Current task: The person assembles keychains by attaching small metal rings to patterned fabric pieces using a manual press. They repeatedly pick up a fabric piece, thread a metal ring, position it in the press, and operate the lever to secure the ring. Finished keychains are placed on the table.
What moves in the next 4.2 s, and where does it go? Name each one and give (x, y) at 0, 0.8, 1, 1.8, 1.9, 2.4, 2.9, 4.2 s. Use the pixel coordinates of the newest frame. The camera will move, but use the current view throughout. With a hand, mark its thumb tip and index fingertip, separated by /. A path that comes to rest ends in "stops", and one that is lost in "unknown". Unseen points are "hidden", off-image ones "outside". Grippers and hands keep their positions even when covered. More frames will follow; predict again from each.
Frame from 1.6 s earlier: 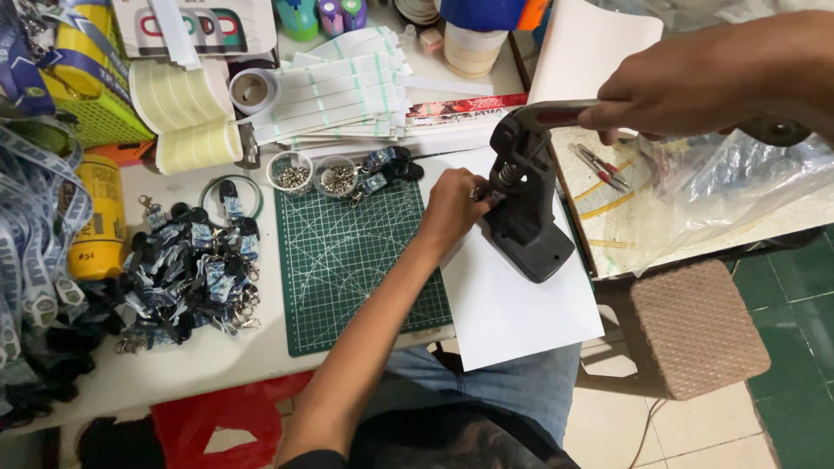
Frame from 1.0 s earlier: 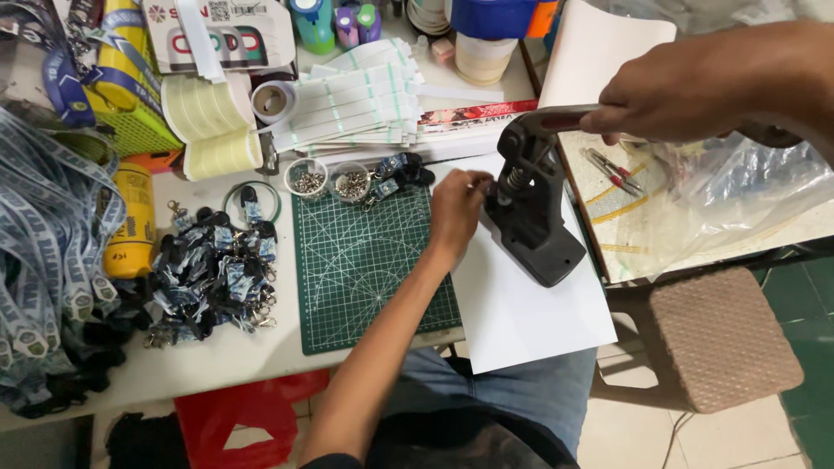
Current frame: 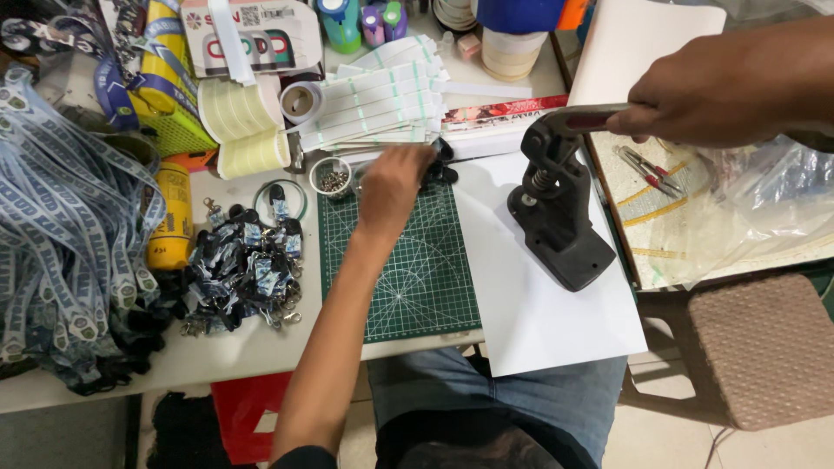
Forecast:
blue patterned keychain strap with black tab: (438, 151) (418, 161) stops
blue patterned keychain strap with black tab: (440, 176) (435, 194) (440, 203) (464, 194) (463, 194) (460, 201) (475, 215) (431, 158)
left hand: (429, 162)/(427, 155) (436, 218)/(433, 201) (432, 216)/(433, 203) (455, 207)/(458, 191) (451, 207)/(454, 189) (448, 213)/(449, 199) (466, 224)/(466, 210) (408, 265)/(400, 247)
right hand: (614, 128)/(670, 138) (624, 131)/(662, 138) (638, 130)/(676, 138) (641, 127)/(677, 133) (632, 127)/(674, 135) (642, 53)/(679, 24) (494, 227)/(485, 185) (433, 150)/(437, 142)

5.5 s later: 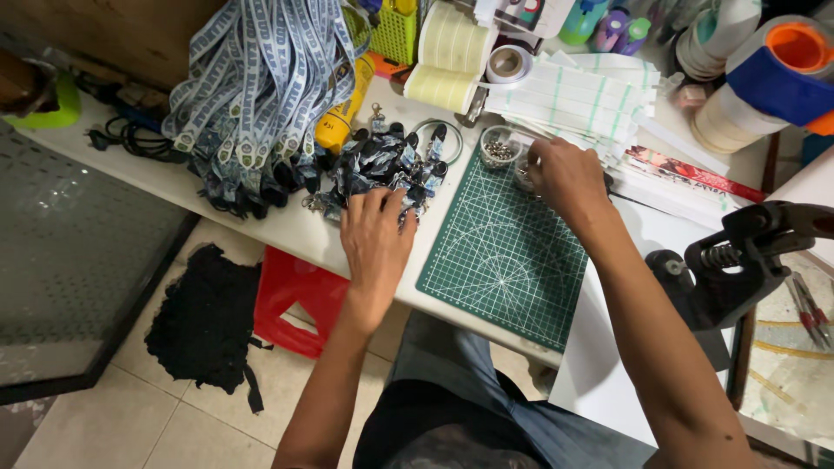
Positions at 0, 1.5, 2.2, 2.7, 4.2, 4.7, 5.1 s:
blue patterned keychain strap with black tab: hidden (540, 257) (546, 275) (509, 233) (507, 223) (557, 280) (555, 296)
left hand: (409, 214)/(402, 195) (528, 271)/(531, 262) (535, 288)/(534, 274) (503, 247)/(502, 237) (501, 235)/(498, 229) (547, 286)/(550, 281) (545, 299)/(550, 293)
right hand: (532, 165)/(536, 163) (546, 278)/(544, 275) (543, 285)/(541, 284) (542, 240)/(535, 226) (541, 204)/(537, 200) (558, 288)/(554, 282) (557, 305)/(550, 296)

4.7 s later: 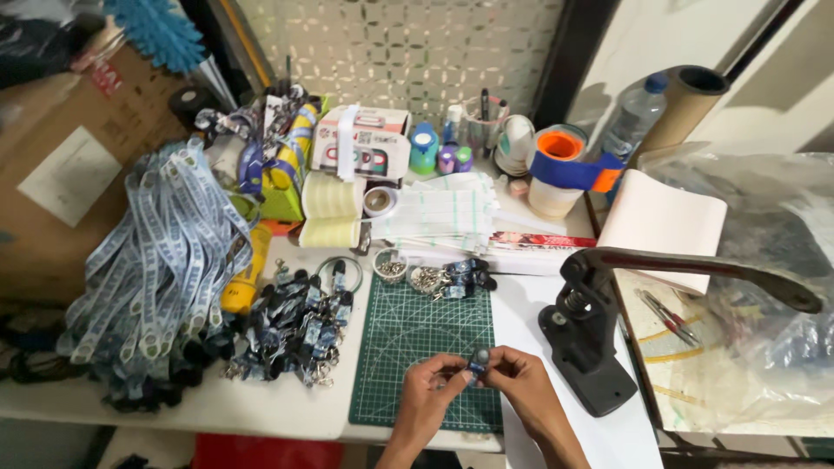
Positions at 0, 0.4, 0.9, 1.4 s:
blue patterned keychain strap with black tab: (477, 363) (482, 379) (482, 390) (483, 394)
left hand: (469, 373)/(471, 367) (472, 386)/(477, 378) (472, 395)/(477, 391) (472, 402)/(475, 392)
right hand: (482, 371)/(478, 366) (487, 387)/(479, 381) (486, 391)/(482, 391) (488, 402)/(485, 405)

